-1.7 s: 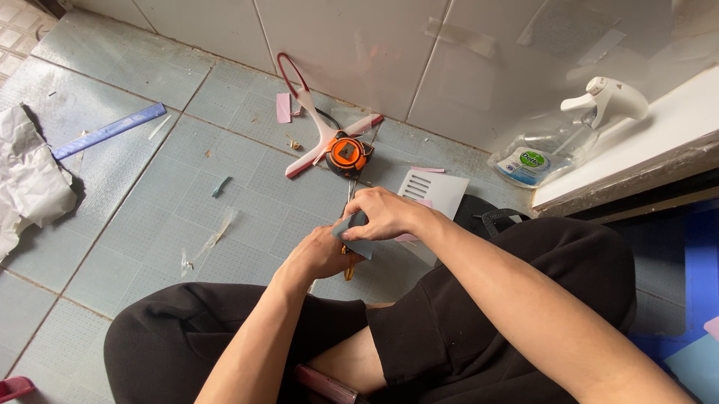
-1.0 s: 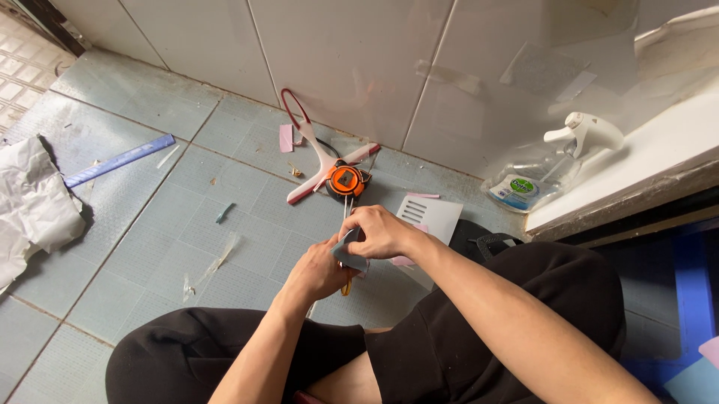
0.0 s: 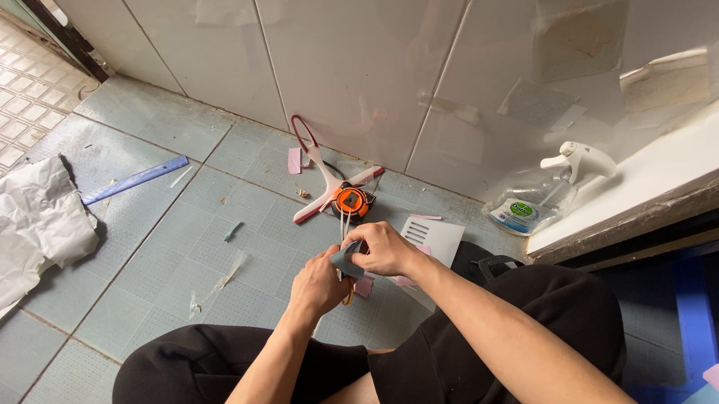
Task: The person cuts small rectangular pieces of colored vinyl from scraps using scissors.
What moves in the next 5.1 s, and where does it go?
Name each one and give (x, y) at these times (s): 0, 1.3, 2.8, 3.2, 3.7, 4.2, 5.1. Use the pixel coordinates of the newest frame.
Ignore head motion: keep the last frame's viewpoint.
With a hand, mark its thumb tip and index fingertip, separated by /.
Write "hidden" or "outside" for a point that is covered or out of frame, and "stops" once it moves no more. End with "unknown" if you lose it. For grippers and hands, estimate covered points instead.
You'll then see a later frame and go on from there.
scissors with orange and dark handles: (343, 256) (344, 260) (352, 268) (354, 273) stops
light blue vinyl piece: (348, 260) (367, 269) (378, 289) (379, 291) (375, 286) (373, 285) (369, 281)
left hand: (355, 278)/(341, 260) (361, 282)/(345, 258) (369, 293)/(348, 272) (360, 298)/(350, 279) (362, 300)/(348, 280) (361, 305)/(348, 284) (359, 307)/(347, 285)
right hand: (353, 257)/(346, 245) (364, 272)/(373, 260) (368, 295)/(376, 272) (366, 293)/(368, 271) (365, 294)/(369, 274) (366, 294)/(372, 275) (364, 291)/(366, 273)

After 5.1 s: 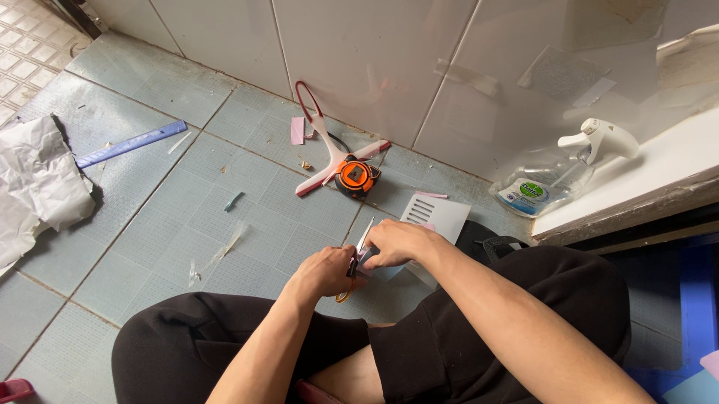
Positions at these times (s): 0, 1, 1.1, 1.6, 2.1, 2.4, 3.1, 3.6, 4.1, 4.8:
scissors with orange and dark handles: (356, 255) (356, 257) (356, 257) (354, 257) (353, 258) (354, 257) (354, 255) (353, 256) (353, 246) (332, 225)
light blue vinyl piece: (373, 260) (376, 263) (376, 263) (375, 264) (373, 264) (375, 263) (374, 262) (372, 263) (377, 261) (360, 221)
left hand: (362, 286)/(350, 263) (362, 286)/(351, 262) (362, 286)/(350, 261) (362, 286)/(348, 263) (361, 286)/(347, 263) (361, 286)/(347, 262) (361, 286)/(348, 261) (362, 286)/(347, 262) (360, 267)/(345, 251) (351, 219)/(348, 217)
right hand: (368, 270)/(369, 252) (367, 270)/(368, 244) (367, 270)/(369, 247) (367, 269)/(368, 245) (366, 270)/(368, 245) (366, 270)/(367, 245) (365, 270)/(367, 247) (365, 269)/(367, 245) (365, 250)/(367, 243) (358, 214)/(365, 212)

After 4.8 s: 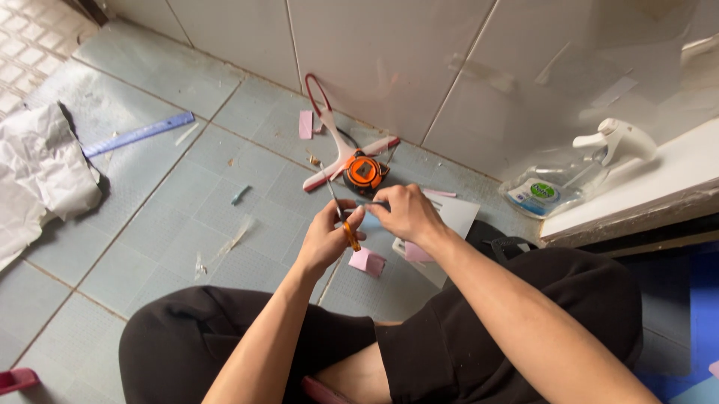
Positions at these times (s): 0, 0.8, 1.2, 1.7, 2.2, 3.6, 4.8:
scissors with orange and dark handles: (342, 217) (330, 213) (323, 212) (322, 210) (327, 212) (329, 213) (352, 226)
light blue vinyl piece: (370, 213) (363, 219) (363, 227) (366, 223) (366, 224) (368, 225) (375, 240)
left hand: (361, 212)/(358, 209) (351, 222)/(345, 210) (344, 216)/(339, 205) (346, 209)/(339, 206) (351, 209)/(344, 209) (357, 212)/(347, 212) (372, 241)/(361, 228)
right hand: (369, 207)/(376, 204) (366, 226)/(362, 217) (355, 248)/(360, 221) (366, 229)/(359, 222) (375, 226)/(365, 223) (379, 228)/(369, 225) (395, 245)/(369, 235)

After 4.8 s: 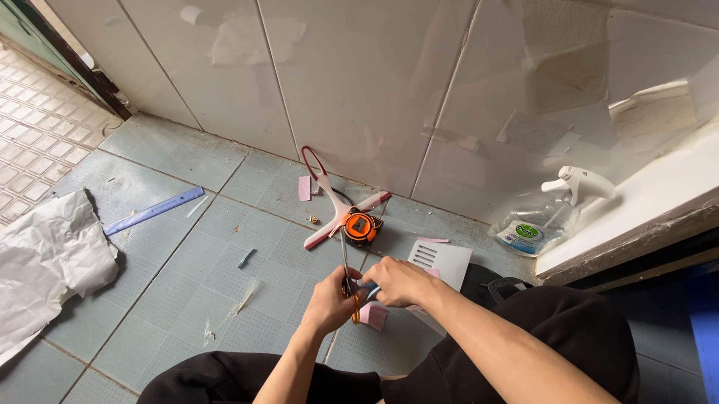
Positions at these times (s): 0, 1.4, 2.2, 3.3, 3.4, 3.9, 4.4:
scissors with orange and dark handles: (347, 278) (337, 271) (332, 270) (349, 276) (354, 280) (341, 274) (340, 273)
light blue vinyl piece: (370, 290) (357, 279) (356, 277) (365, 285) (368, 287) (360, 279) (359, 278)
left hand: (367, 291)/(356, 279) (355, 285)/(349, 272) (351, 281)/(342, 274) (360, 297)/(352, 281) (362, 299)/(354, 283) (357, 289)/(350, 278) (356, 287)/(349, 277)
right hand: (389, 293)/(364, 285) (364, 284)/(363, 280) (358, 287)/(352, 273) (364, 294)/(364, 287) (364, 296)/(364, 289) (362, 283)/(358, 280) (361, 282)/(357, 279)

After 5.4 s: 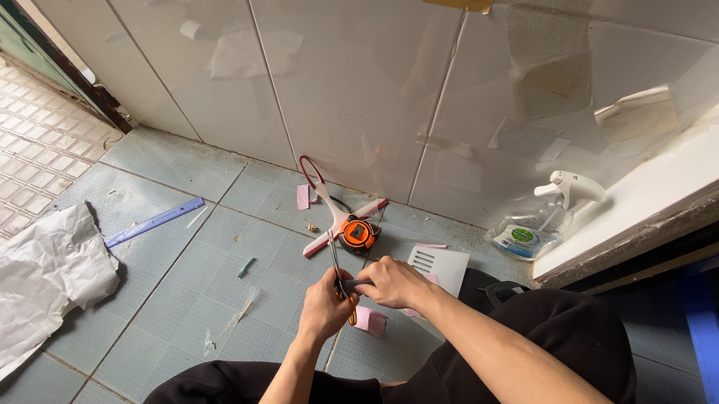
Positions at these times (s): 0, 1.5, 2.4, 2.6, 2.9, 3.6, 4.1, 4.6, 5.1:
scissors with orange and dark handles: (339, 279) (354, 287) (359, 294) (359, 295) (359, 296) (357, 304) stops
light blue vinyl piece: (357, 284) (366, 296) stops
left hand: (355, 294)/(347, 282) (360, 309)/(352, 296) (361, 318)/(353, 301) (362, 319)/(353, 303) (361, 322)/(352, 303) (357, 325)/(351, 309) (360, 329)/(351, 308) stops
right hand: (359, 289)/(357, 286) (364, 306)/(360, 299) (370, 311)/(361, 302) (370, 311)/(363, 302) (370, 310)/(364, 300) (369, 311)/(365, 294) stops

